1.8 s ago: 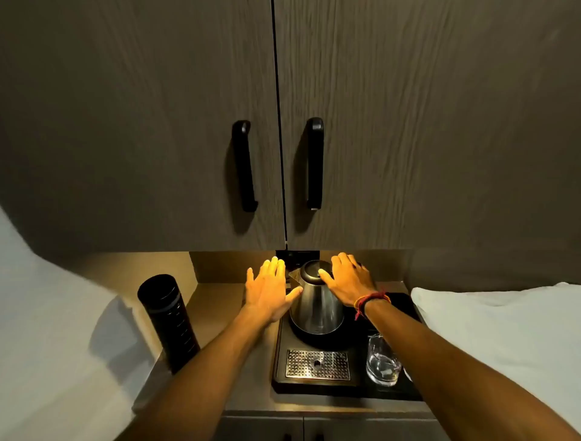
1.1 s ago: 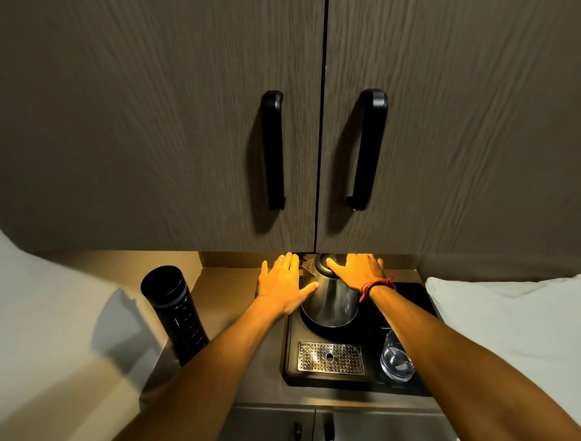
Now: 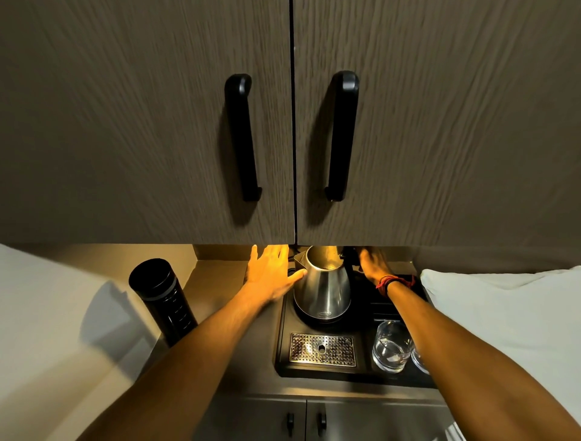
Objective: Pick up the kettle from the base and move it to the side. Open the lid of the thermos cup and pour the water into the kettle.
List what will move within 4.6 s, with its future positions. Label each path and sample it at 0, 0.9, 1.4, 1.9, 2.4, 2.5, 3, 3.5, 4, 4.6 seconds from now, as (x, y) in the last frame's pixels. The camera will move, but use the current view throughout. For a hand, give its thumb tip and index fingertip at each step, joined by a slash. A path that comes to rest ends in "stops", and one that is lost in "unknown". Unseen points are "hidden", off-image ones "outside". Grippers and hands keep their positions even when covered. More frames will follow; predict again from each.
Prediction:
stainless steel electric kettle: (322, 286) (268, 283) (232, 306) (238, 304) stops
round black thermos lid: (152, 277) (152, 277) (153, 277) (154, 276) (156, 276) (155, 275) (157, 273) (175, 259) (225, 349) (223, 363)
left hand: (304, 268)/(287, 244) (236, 252)/(216, 243) (194, 266)/(172, 239) (184, 281)/(167, 251) (174, 276)/(155, 249) (178, 272)/(154, 248) (171, 300)/(161, 254) (197, 277)/(175, 239) (222, 374)/(229, 336) (228, 317)/(221, 297)
right hand: (363, 251)/(362, 252) (302, 265)/(297, 275) (242, 257)/(258, 278) (253, 259)/(269, 248) (251, 260)/(269, 245) (250, 261)/(269, 246) (251, 261)/(269, 246) (252, 261)/(268, 247) (253, 261)/(269, 247) (254, 261)/(267, 243)

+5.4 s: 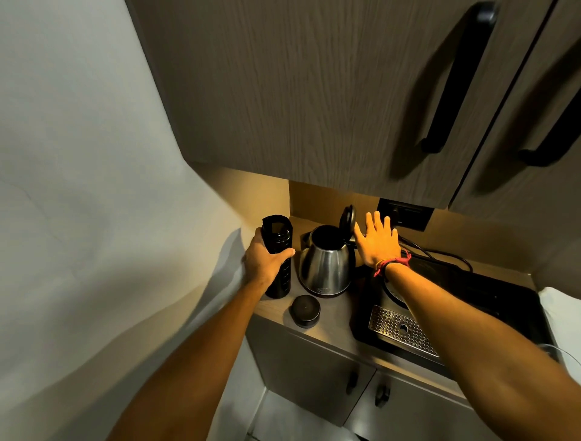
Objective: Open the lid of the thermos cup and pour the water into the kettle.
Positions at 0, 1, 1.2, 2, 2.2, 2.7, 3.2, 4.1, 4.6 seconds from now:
tall black thermos cup: (278, 256) (289, 256) (293, 251) (286, 244) (284, 243) (281, 243) (279, 242) stops
left hand: (294, 252)/(271, 234) (310, 254)/(290, 224) (312, 254)/(293, 221) (310, 257)/(298, 224) (307, 255)/(296, 223) (304, 254)/(293, 222) (304, 252)/(294, 219) stops

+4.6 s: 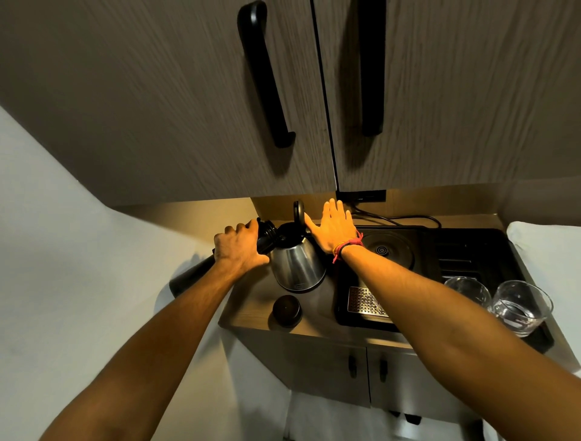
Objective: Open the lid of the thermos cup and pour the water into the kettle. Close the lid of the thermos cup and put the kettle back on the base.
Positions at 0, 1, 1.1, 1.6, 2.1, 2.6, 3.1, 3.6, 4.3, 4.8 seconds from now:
tall black thermos cup: (228, 255) (245, 264) stops
round black thermos lid: (286, 310) (286, 310) (286, 310) (286, 310) (295, 304) (237, 222) (235, 224) (234, 225) (232, 225) (230, 227)
left hand: (265, 256)/(250, 228) (260, 257)/(233, 244) (260, 257)/(234, 246) (268, 285)/(249, 297) (306, 312)/(295, 285) (256, 224)/(232, 208) (248, 235)/(237, 215) (241, 223)/(226, 210) (246, 221)/(237, 193) (283, 237)/(278, 204)
right hand: (306, 217)/(330, 204) (306, 217)/(328, 204) (308, 217)/(329, 204) (308, 217)/(326, 203) (310, 222)/(322, 205) (308, 222)/(323, 209) (309, 223)/(321, 209) (311, 226)/(319, 211) (310, 227)/(318, 211) (298, 233)/(295, 213)

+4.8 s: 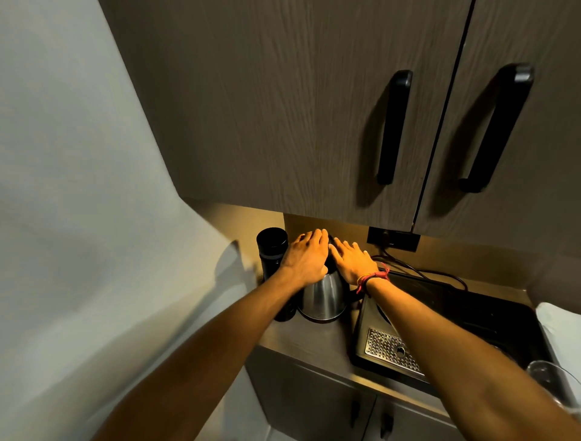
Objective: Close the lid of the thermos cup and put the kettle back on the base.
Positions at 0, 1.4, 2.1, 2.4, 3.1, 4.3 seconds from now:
stainless steel electric kettle: (322, 288) (323, 289) (337, 284) (368, 273) (418, 289) (424, 292)
left hand: (321, 263)/(323, 231) (329, 288)/(312, 243) (350, 291)/(328, 247) (387, 281)/(363, 235) (441, 298)/(417, 249) (425, 292)/(409, 242)
right hand: (333, 262)/(332, 242) (340, 272)/(344, 254) (369, 270)/(368, 258) (406, 262)/(406, 250) (463, 281)/(461, 271) (478, 279)/(478, 257)

